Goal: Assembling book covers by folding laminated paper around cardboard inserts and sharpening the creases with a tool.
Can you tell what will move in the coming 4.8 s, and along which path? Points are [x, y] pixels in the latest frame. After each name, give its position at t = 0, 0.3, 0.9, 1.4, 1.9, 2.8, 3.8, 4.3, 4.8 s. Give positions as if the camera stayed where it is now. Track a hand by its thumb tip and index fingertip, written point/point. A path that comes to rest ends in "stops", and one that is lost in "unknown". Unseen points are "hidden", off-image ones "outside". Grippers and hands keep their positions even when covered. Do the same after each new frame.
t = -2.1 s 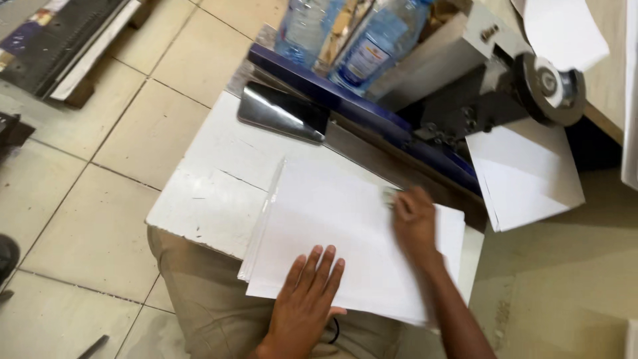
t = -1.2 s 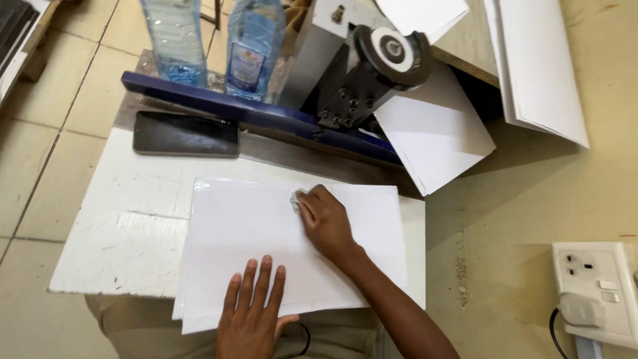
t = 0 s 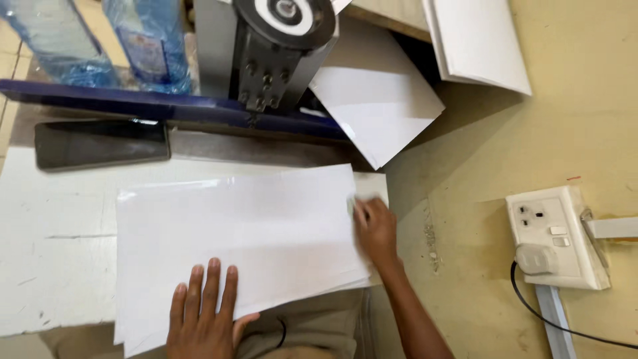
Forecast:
small crumpled grey-green cloth: [352, 206] [366, 271] [340, 267] [267, 286] [387, 263] [219, 255] [115, 205] [122, 191] [145, 255]
white lined book cover: [242, 249] [241, 252] [242, 250] [242, 250] [241, 253] [255, 242] [250, 251] [244, 246] [250, 244]
left hand: [262, 312]/[232, 266] [259, 315]/[230, 270] [257, 316]/[229, 273] [252, 317]/[221, 273] [255, 316]/[221, 270] [268, 311]/[236, 271] [271, 316]/[236, 260] [270, 316]/[233, 260] [271, 312]/[240, 261]
right hand: [358, 206]/[355, 201] [370, 274]/[369, 262] [336, 275]/[331, 264] [274, 294]/[267, 286] [389, 265]/[388, 255] [228, 253]/[219, 246] [120, 208]/[115, 207] [129, 187]/[129, 188] [154, 257]/[151, 255]

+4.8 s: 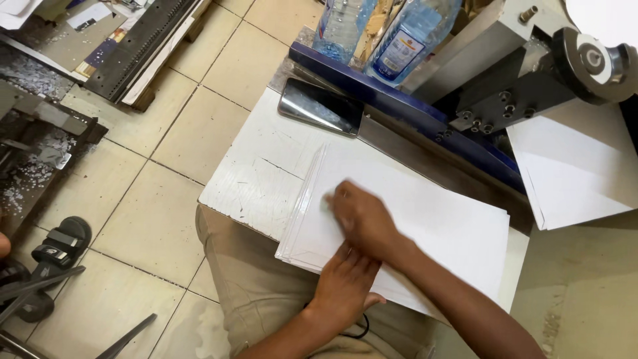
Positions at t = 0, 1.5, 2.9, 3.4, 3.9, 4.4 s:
small crumpled grey-green cloth: [327, 201] hidden [502, 311] stops
white lined book cover: [394, 234] [414, 237] [434, 252] [430, 285] [458, 297] outside
left hand: [385, 301]/[382, 244] [313, 276]/[330, 211] [332, 251]/[315, 203] [324, 241]/[316, 212] [317, 236]/[317, 202] [455, 222]/[458, 170]
right hand: [331, 207]/[330, 204] [324, 263]/[317, 255] [501, 287]/[502, 276] [516, 300]/[510, 288] [548, 330]/[528, 298] outside

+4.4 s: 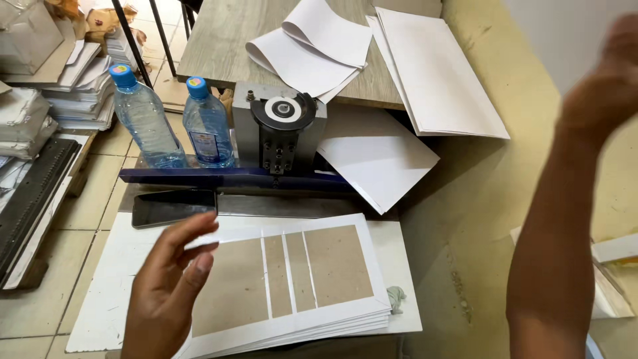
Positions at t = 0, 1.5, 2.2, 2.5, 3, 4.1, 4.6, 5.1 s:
white lined book cover: [568, 40] [430, 79] stops
white lining paper sheet: [329, 32] outside [312, 276] [303, 306] outside [272, 265] [271, 254] [268, 252]
left hand: [202, 256]/[206, 217] [177, 331]/[183, 316] [266, 246]/[258, 229] [247, 250]/[244, 246] [257, 294]/[256, 293] [185, 253]/[185, 253] [194, 252]/[183, 238] [191, 249]/[185, 239]
right hand: [589, 18]/[620, 14] outside [402, 271]/[404, 305] [373, 320]/[385, 291] [272, 299]/[265, 284] [373, 229]/[373, 232] [370, 227]/[372, 226] [367, 225]/[370, 226]

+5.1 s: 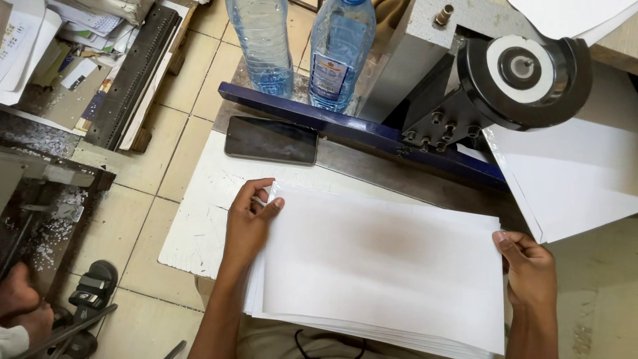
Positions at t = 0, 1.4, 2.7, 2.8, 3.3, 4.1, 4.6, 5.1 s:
white lining paper sheet: [382, 267] [367, 263] [361, 280] [357, 287] [339, 296] [358, 302] [371, 297] [365, 297]
left hand: [280, 200]/[275, 183] [277, 200]/[271, 182] [268, 209]/[267, 187] [259, 214]/[256, 200] [244, 225]/[237, 214] [253, 225]/[246, 215] [263, 221]/[255, 219] [263, 221]/[252, 218]
right hand: [498, 234]/[499, 235] [496, 225]/[500, 236] [509, 271]/[533, 249] [513, 282]/[535, 258] [499, 298]/[504, 295] [502, 296]/[503, 290] [497, 284]/[499, 276] [502, 283]/[498, 275]

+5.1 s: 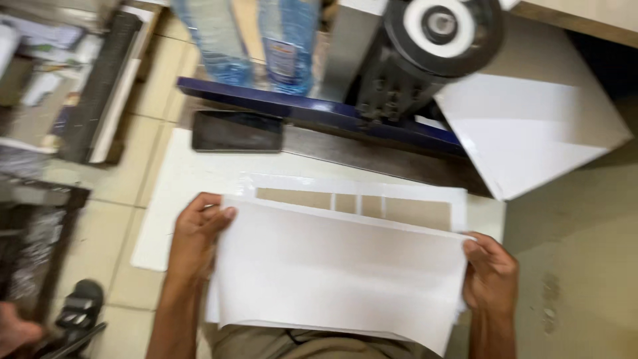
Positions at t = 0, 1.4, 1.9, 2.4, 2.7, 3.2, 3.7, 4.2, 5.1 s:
small crumpled grey-green cloth: hidden [468, 293] [473, 288] [434, 257] [433, 246] [443, 191] [433, 183] [441, 204] [383, 268]
white lining paper sheet: [341, 271] [330, 243] [320, 230] [313, 230] [311, 231] [314, 230] [318, 228] [321, 232] [319, 240]
left hand: [232, 210]/[221, 208] [388, 337]/[420, 277] [396, 322]/[425, 276] [389, 308]/[425, 273] [390, 312]/[421, 275] [385, 299]/[421, 274] [378, 293]/[419, 276] [376, 289]/[419, 279] [371, 320]/[381, 254]
right hand: [469, 243]/[466, 236] [423, 311]/[475, 278] [475, 295]/[477, 278] [434, 251]/[437, 253] [433, 249]/[434, 253] [444, 191]/[446, 201] [442, 189]/[437, 196] [441, 206]/[441, 218] [371, 303]/[361, 296]

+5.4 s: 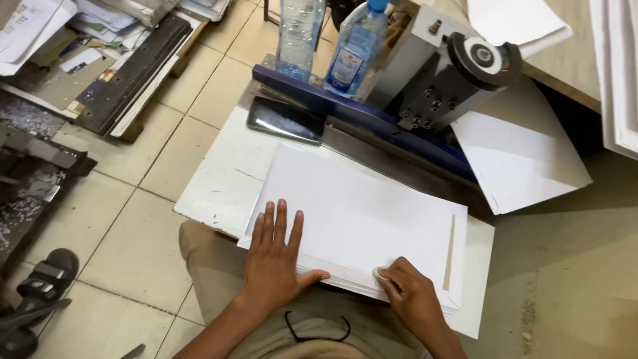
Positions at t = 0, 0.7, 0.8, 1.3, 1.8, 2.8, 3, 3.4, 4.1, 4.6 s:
small crumpled grey-green cloth: [381, 274] [318, 244] [309, 231] [288, 237] [267, 243] [316, 161] [312, 163] [392, 191] [396, 204] [348, 240]
white lining paper sheet: [354, 219] [346, 226] [346, 225] [352, 216] [365, 229] [356, 227] [354, 228] [350, 226] [350, 226] [352, 219]
left hand: [332, 274]/[303, 209] [321, 279]/[296, 218] [333, 285]/[306, 226] [343, 285]/[325, 258] [354, 288]/[343, 253] [349, 293]/[336, 240] [348, 292]/[339, 241] [349, 293]/[337, 238] [349, 288]/[330, 237] [349, 286]/[327, 236]
right hand: [380, 279]/[378, 274] [318, 247]/[313, 239] [309, 245]/[304, 233] [245, 222]/[239, 216] [276, 241]/[271, 237] [316, 161]/[318, 162] [309, 164]/[310, 161] [390, 194]/[390, 190] [394, 212]/[392, 203] [348, 243]/[347, 240]

